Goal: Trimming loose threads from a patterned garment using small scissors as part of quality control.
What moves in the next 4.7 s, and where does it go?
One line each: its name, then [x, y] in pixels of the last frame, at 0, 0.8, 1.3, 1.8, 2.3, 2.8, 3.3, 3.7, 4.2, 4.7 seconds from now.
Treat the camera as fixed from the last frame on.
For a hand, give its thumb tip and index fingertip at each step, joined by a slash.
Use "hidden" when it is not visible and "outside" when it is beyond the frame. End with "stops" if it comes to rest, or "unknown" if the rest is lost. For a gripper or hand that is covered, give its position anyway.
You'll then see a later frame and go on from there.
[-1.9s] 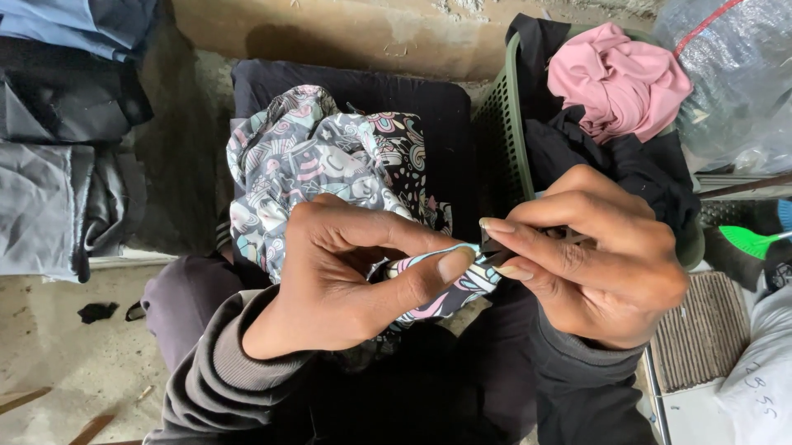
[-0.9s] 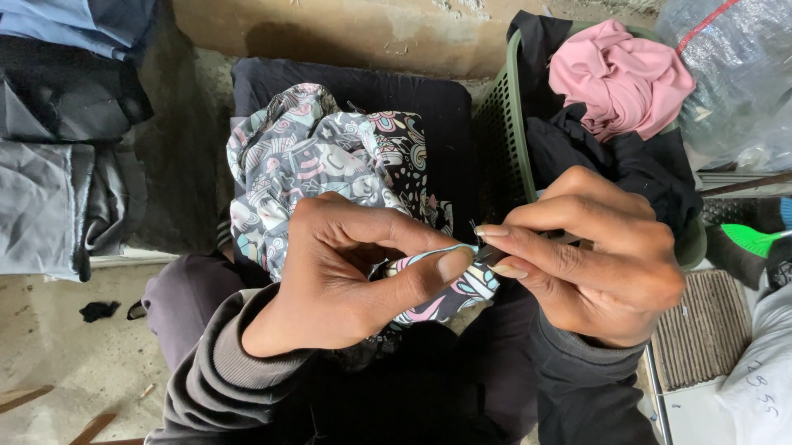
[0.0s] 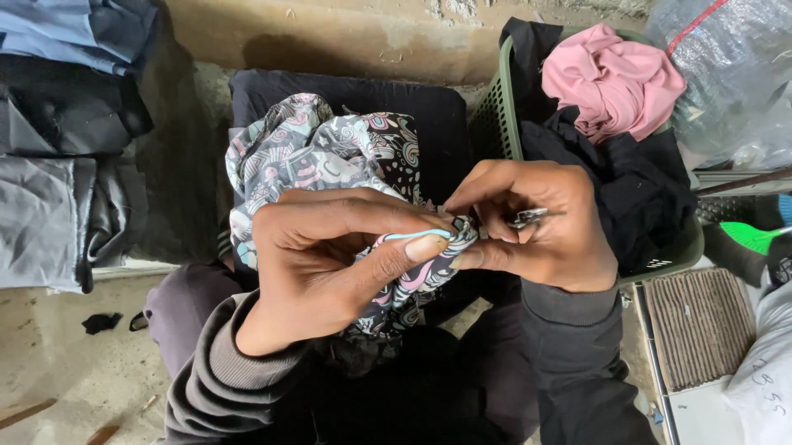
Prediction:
patterned garment: [344, 176] [353, 216] [375, 221] [332, 171] [339, 177] [339, 177] [344, 177] [342, 168] [369, 227] [368, 217]
small thread scissors: [527, 218] [555, 230] [559, 250] [517, 222] [494, 252] [491, 252] [485, 248] [535, 224] [525, 212] [529, 214]
left hand: [436, 246]/[437, 230] [429, 199]/[417, 205] [444, 236]/[433, 206] [438, 251]/[456, 237] [434, 266]/[457, 241] [435, 264]/[456, 240] [437, 260]/[457, 236] [436, 252]/[452, 231] [428, 232]/[429, 210] [420, 211]/[411, 190]
right hand: [456, 262]/[451, 208] [468, 211]/[487, 209] [466, 231]/[484, 219] [543, 231]/[490, 189] [490, 254]/[468, 231] [492, 250]/[474, 227] [487, 239]/[475, 223] [538, 239]/[488, 198] [452, 235]/[491, 223] [440, 199]/[485, 207]

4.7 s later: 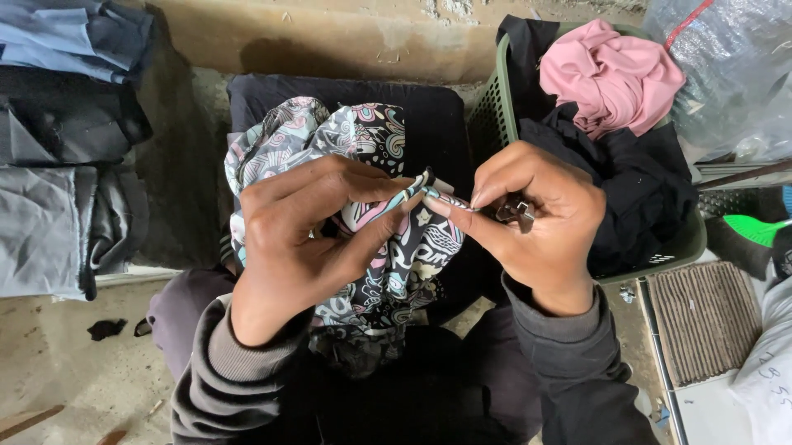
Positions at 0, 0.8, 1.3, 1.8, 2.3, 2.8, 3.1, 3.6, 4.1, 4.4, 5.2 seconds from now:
patterned garment: [359, 218] [386, 239] [371, 232] [362, 231] [369, 241] [381, 247] [401, 242] [378, 238] [374, 219] [378, 231] [413, 267]
small thread scissors: [520, 211] [503, 242] [479, 200] [487, 173] [486, 181] [540, 197] [605, 186] [506, 172] [454, 169] [523, 129] [791, 176]
left hand: [410, 211]/[400, 190] [401, 181]/[390, 168] [366, 141]/[349, 140] [352, 159]/[360, 145] [389, 162]/[387, 184] [370, 152]/[360, 178] [382, 126]/[366, 153] [328, 133]/[328, 135] [371, 225]/[352, 231] [328, 196]/[344, 205] [371, 347]/[384, 265]
right hand: [432, 199]/[476, 205] [435, 215]/[448, 214] [400, 217]/[429, 208] [427, 200]/[431, 185] [448, 236]/[411, 196] [485, 253]/[489, 226] [523, 208]/[554, 197] [458, 163]/[477, 159] [409, 158]/[441, 166] [472, 110]/[507, 128] [702, 141]/[753, 162]

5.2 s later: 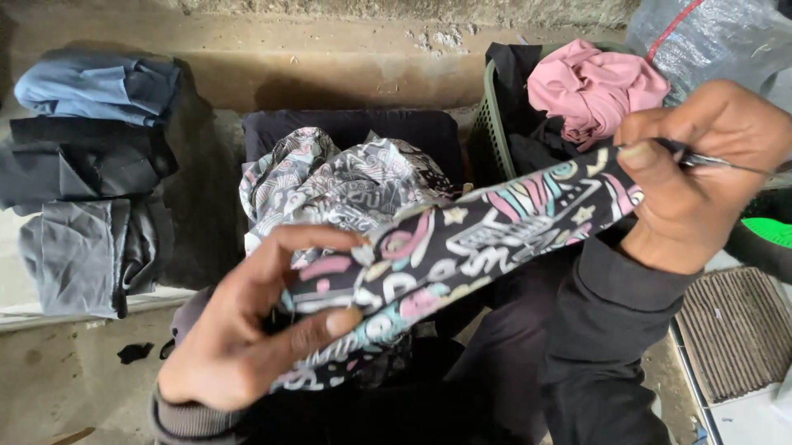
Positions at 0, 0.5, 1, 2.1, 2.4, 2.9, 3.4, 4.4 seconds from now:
patterned garment: [384, 253] [368, 239] [363, 241] [357, 248] [354, 245] [359, 243] [355, 231] [344, 182]
small thread scissors: [703, 159] [457, 155] [418, 217] [418, 223] [425, 215] [439, 205] [466, 191] [486, 163]
left hand: [346, 318]/[356, 250] [345, 232]/[345, 168] [347, 173]/[336, 184] [348, 193]/[359, 194] [351, 197]/[361, 193] [366, 207]/[369, 189] [388, 193]/[391, 175] [386, 169]/[385, 147]
right hand: [626, 135]/[674, 150] [433, 168]/[457, 162] [401, 221]/[410, 224] [383, 226]/[393, 227] [379, 214]/[390, 201] [395, 202]/[400, 205] [404, 185]/[406, 190] [425, 150]/[416, 139]

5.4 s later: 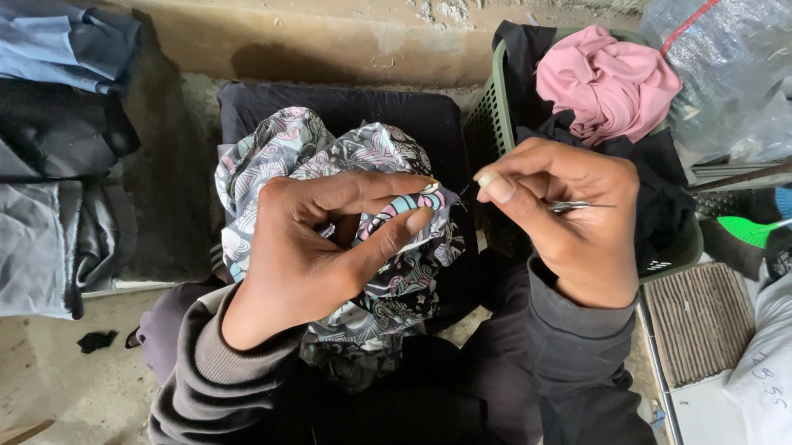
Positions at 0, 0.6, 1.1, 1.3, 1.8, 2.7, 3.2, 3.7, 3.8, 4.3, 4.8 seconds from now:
patterned garment: [365, 225] [367, 226] [377, 223] [379, 230] [363, 225] [336, 183] stops
small thread scissors: [566, 205] [566, 206] [540, 227] [531, 233] [506, 194] [471, 215] stops
left hand: [425, 216]/[431, 190] [426, 217]/[432, 188] [431, 221]/[441, 193] [446, 230]/[465, 221] [424, 213]/[425, 207] [431, 225]/[432, 219] stops
right hand: [483, 180]/[481, 178] [487, 171]/[492, 189] [448, 198]/[455, 210] [445, 203]/[444, 218] [551, 184]/[461, 157] [475, 219]/[451, 193] [473, 211]/[451, 192] [475, 210]/[455, 204] [476, 210]/[456, 200] [474, 219]/[451, 193] [474, 212]/[456, 198]

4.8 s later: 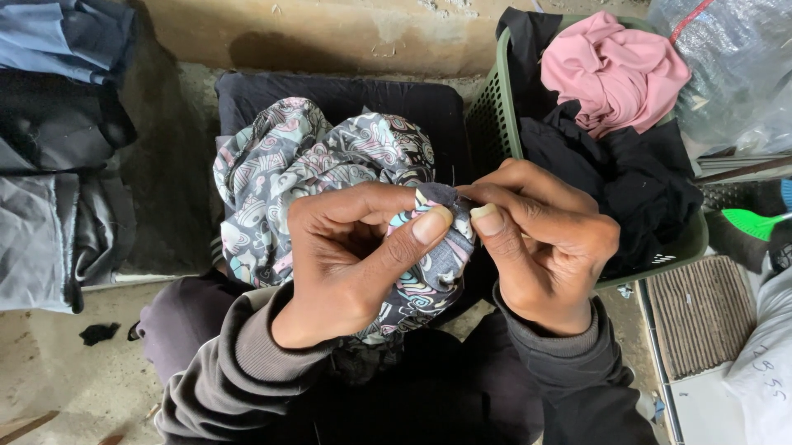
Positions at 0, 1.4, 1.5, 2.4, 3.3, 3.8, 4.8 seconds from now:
patterned garment: [334, 178] [340, 182] [339, 183] [331, 201] [328, 192] [334, 199] [333, 200]
small thread scissors: [470, 205] [576, 179] [568, 179] [488, 236] [558, 236] [501, 230] [513, 223]
left hand: [437, 218]/[439, 208] [444, 212]/[444, 219] [440, 211]/[447, 223] [448, 239]/[462, 262] [450, 227]/[450, 256] [445, 240]/[443, 236] [453, 245]/[450, 241]
right hand: [478, 205]/[459, 190] [611, 196]/[532, 138] [605, 189]/[543, 123] [485, 257]/[497, 211] [561, 263]/[555, 195] [509, 250]/[503, 193] [534, 231]/[508, 176]

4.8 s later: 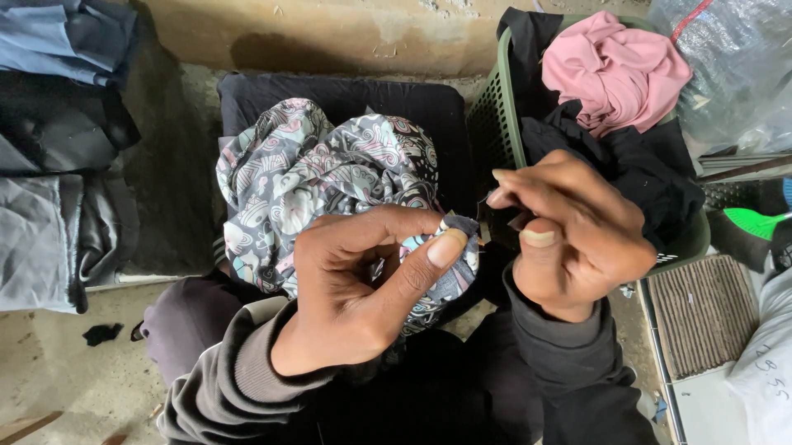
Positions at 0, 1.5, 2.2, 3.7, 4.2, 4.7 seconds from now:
patterned garment: [334, 198] [342, 195] [340, 201] [347, 190] stops
small thread scissors: [514, 220] [493, 219] [540, 219] [566, 254] [546, 228] [559, 212]
left hand: [454, 242]/[451, 238] [467, 239]/[451, 237] [485, 243]/[483, 235] [498, 279]/[479, 233] [471, 236]/[468, 226] [465, 229]/[457, 221]
right hand: [535, 228]/[509, 173] [508, 222]/[487, 201] [488, 205]/[495, 213] [475, 230]/[495, 227] [478, 210]/[486, 211] [514, 220]/[497, 191]

